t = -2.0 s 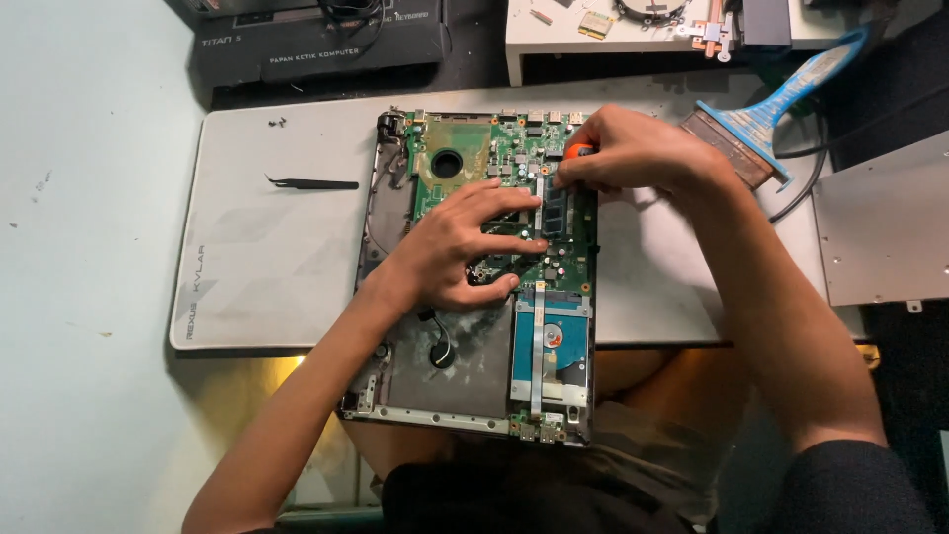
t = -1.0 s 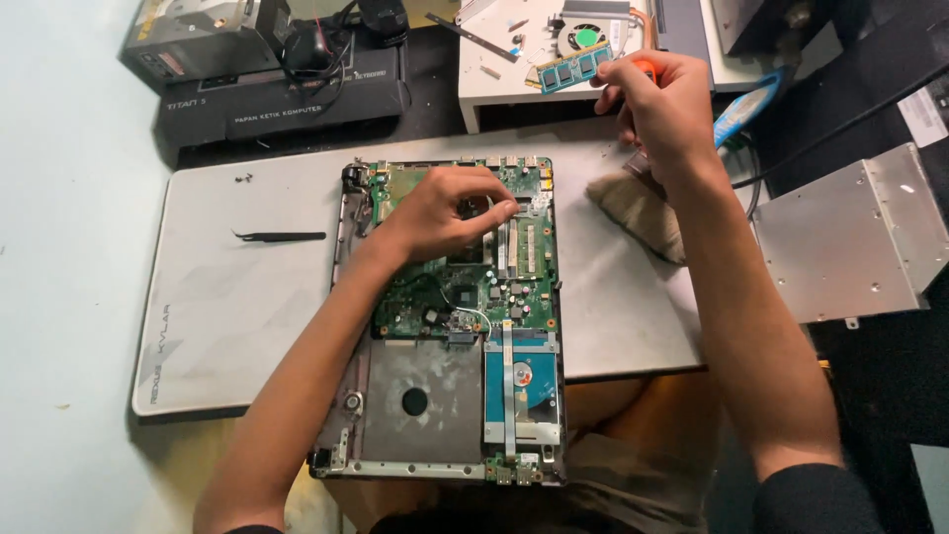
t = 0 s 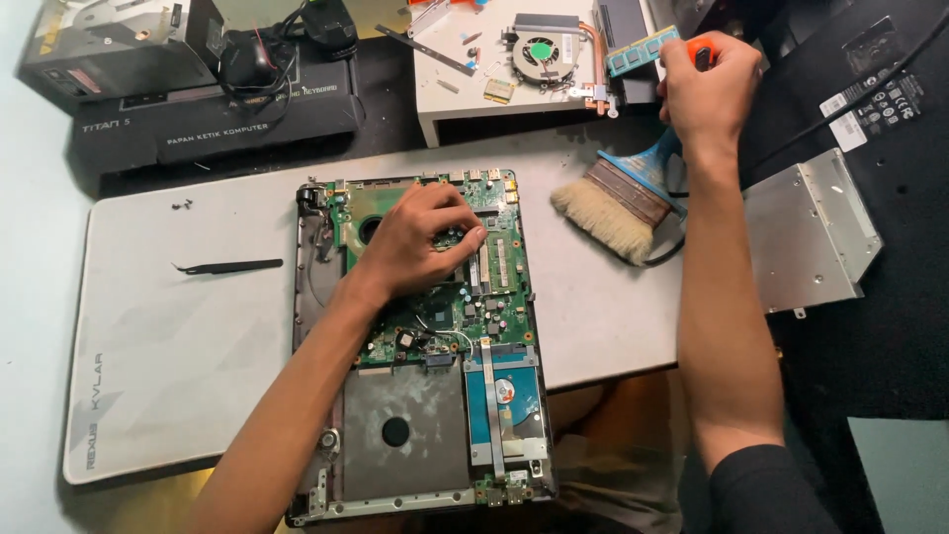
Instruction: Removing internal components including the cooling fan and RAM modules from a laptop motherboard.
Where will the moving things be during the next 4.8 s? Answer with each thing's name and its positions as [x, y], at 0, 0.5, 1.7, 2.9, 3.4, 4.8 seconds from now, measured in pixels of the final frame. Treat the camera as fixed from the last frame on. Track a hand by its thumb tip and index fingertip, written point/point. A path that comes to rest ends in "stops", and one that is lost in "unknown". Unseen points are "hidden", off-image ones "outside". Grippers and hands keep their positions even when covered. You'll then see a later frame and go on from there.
green RAM module with white label: [500, 263] [500, 263] [500, 263] [500, 263] [497, 272] [640, 48]
orange and black screwdriver: [701, 59] [696, 53] [524, 197] [525, 194] [531, 218] [700, 77]
left hand: [478, 232]/[472, 237] [480, 233]/[472, 239] [498, 293]/[474, 215] [503, 316]/[485, 203] [501, 314]/[491, 210] [497, 308]/[490, 206]
right hand: [671, 43]/[672, 70] [662, 37]/[686, 25] [498, 248]/[487, 200] [498, 232]/[492, 198] [514, 248]/[529, 244] [677, 33]/[691, 55]

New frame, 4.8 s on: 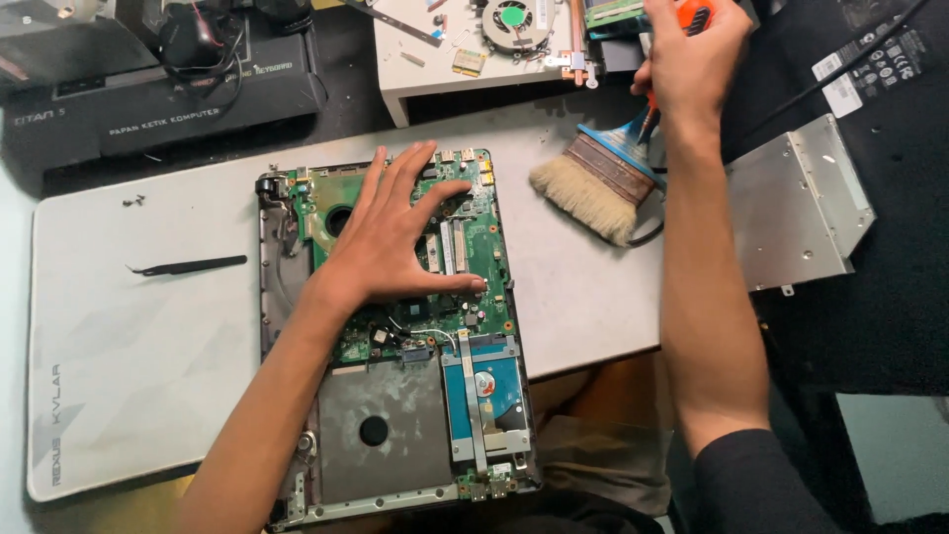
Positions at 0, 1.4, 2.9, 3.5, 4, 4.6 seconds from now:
orange and black screwdriver: [679, 42] [461, 167] [494, 111] [482, 133] [462, 145] [504, 174]
left hand: [477, 289]/[465, 185] [417, 177]/[416, 187] [442, 240]/[451, 226] [465, 263]/[457, 229] [440, 235]/[445, 218] [436, 263]/[445, 257]
right hand: outside/[669, 19] [441, 179]/[453, 165] [488, 121]/[484, 68] [473, 141]/[465, 106] [461, 158]/[450, 124] [488, 155]/[505, 134]

